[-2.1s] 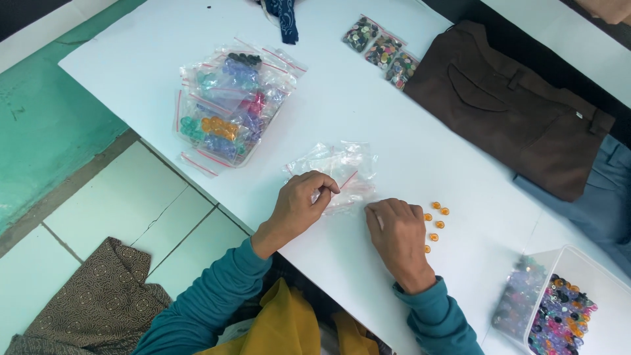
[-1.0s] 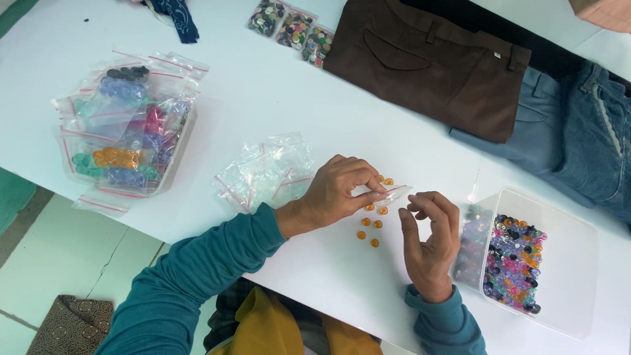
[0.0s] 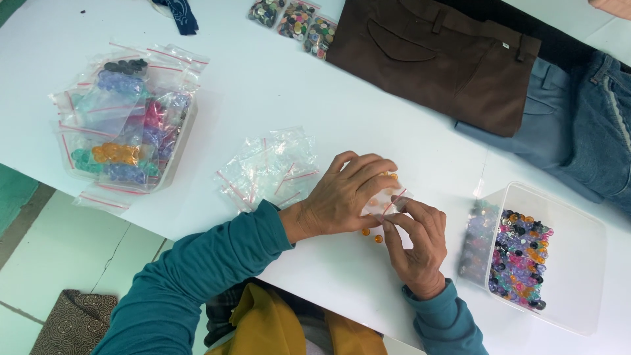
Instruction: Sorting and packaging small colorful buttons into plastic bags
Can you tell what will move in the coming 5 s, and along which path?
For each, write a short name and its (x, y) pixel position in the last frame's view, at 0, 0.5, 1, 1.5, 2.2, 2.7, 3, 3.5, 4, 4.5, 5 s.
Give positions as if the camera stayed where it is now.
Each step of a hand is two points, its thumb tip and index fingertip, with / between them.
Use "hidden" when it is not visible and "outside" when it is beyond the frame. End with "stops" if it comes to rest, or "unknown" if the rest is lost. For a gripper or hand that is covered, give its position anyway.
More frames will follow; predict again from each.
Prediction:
small clear zip bag with red seal: (385, 202) (377, 213) (377, 199) (368, 176) (367, 180) (370, 186) (367, 183) (365, 177) (369, 183) (367, 187) (368, 181)
orange button: (378, 189) (378, 189) (378, 189) (378, 189) (378, 189) (378, 189) (378, 189) (386, 187) (396, 186) (397, 192) hidden
left hand: (393, 214)/(400, 183) (388, 240)/(402, 204) (388, 217)/(394, 188) (373, 192)/(382, 160) (370, 197)/(383, 164) (373, 204)/(386, 171) (372, 201)/(384, 166) (372, 196)/(382, 160) (374, 201)/(384, 167) (374, 203)/(386, 170) (373, 198)/(385, 164)
right hand: (386, 222)/(388, 217) (391, 226)/(390, 222) (403, 218)/(401, 207) (388, 180)/(395, 168) (404, 180)/(410, 174) (394, 187)/(399, 176) (410, 182)/(411, 172) (375, 193)/(380, 188) (396, 190)/(400, 176) (391, 192)/(396, 177) (410, 181)/(410, 172)

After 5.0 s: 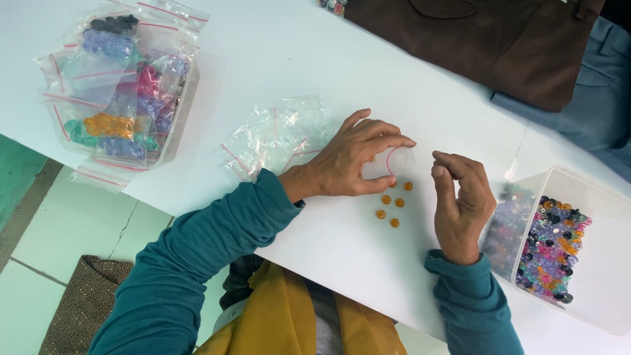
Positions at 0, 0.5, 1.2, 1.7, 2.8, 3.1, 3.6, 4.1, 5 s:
small clear zip bag with red seal: (388, 163) (386, 154) (390, 167) (391, 171) (391, 164) (392, 170) (394, 180) (394, 172) (396, 168)
orange button: (393, 183) (392, 183) (422, 168) (425, 178) hidden hidden hidden hidden hidden
orange button: (385, 199) (385, 199) (385, 199) (385, 199) (388, 202) (413, 192) (429, 193) hidden hidden
left hand: (393, 182)/(409, 144) (393, 176)/(408, 134) (395, 185)/(413, 148) (394, 188)/(414, 152) (394, 179)/(414, 145) (395, 186)/(415, 152) (397, 197)/(420, 162) (398, 187)/(416, 153) (398, 184)/(417, 149)
right hand: (439, 165)/(439, 154) (393, 191)/(395, 176) (421, 173)/(426, 158) (416, 178)/(421, 164) (391, 206)/(386, 197) (413, 198)/(411, 185) (418, 195)/(419, 178) (431, 189)/(437, 181) (389, 225)/(385, 212)

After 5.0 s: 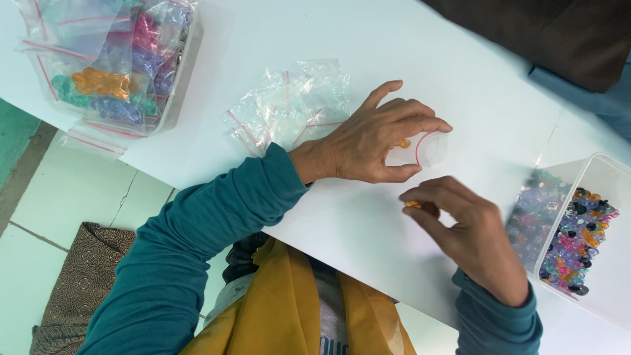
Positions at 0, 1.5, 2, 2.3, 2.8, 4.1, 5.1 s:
small clear zip bag with red seal: (418, 149) (416, 138) (425, 155) (450, 146) (456, 147) (459, 139) (436, 136)
left hand: (418, 168)/(445, 129) (413, 129)/(438, 113) (424, 138)/(455, 129) (423, 171)/(438, 148) (429, 153)/(428, 156) (430, 161)/(424, 156) (425, 155)/(417, 153)
right hand: (407, 212)/(403, 197) (445, 160)/(454, 131) (408, 161)/(412, 152) (445, 155)/(448, 147) (449, 157)/(450, 152) (438, 156)/(440, 155) (433, 158)/(434, 165)

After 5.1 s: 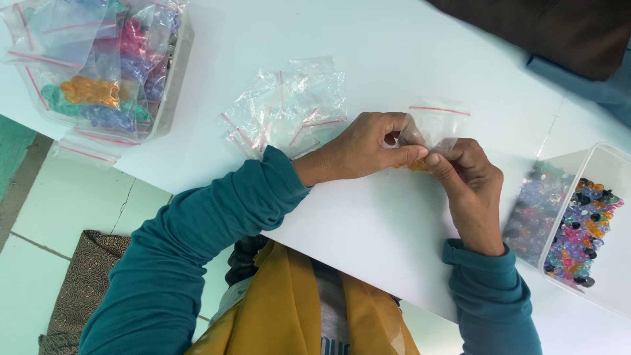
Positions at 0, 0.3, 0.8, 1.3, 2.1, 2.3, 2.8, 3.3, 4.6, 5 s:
small clear zip bag with red seal: (434, 134) (437, 132) (451, 131) (456, 139) (445, 131) (451, 140) (450, 148) (450, 152) (437, 157) (434, 160)
left hand: (423, 154)/(415, 152) (422, 154)/(411, 155) (425, 146)/(419, 150) (428, 151)/(422, 154) (426, 152)/(416, 155) (427, 157)/(420, 160) (425, 168)/(418, 169) (424, 169)/(416, 171) (431, 153)/(424, 153) (430, 156)/(423, 155)
right hand: (432, 156)/(433, 163) (433, 156)/(433, 165) (437, 152)/(435, 151) (441, 151)/(439, 152) (442, 158)/(448, 148) (441, 155)/(449, 158) (465, 150)/(471, 157) (470, 151)/(474, 156) (448, 156)/(449, 157) (443, 157)/(444, 160)

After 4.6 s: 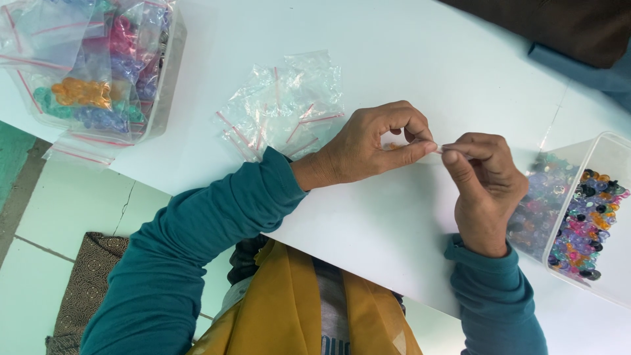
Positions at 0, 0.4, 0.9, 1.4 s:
left hand: (430, 149)/(423, 149) (430, 152)/(423, 151) (427, 139)/(425, 140) (424, 130)/(421, 128)
right hand: (448, 152)/(450, 152) (443, 152)/(444, 155) (411, 160)/(413, 158) (411, 162)/(413, 164)

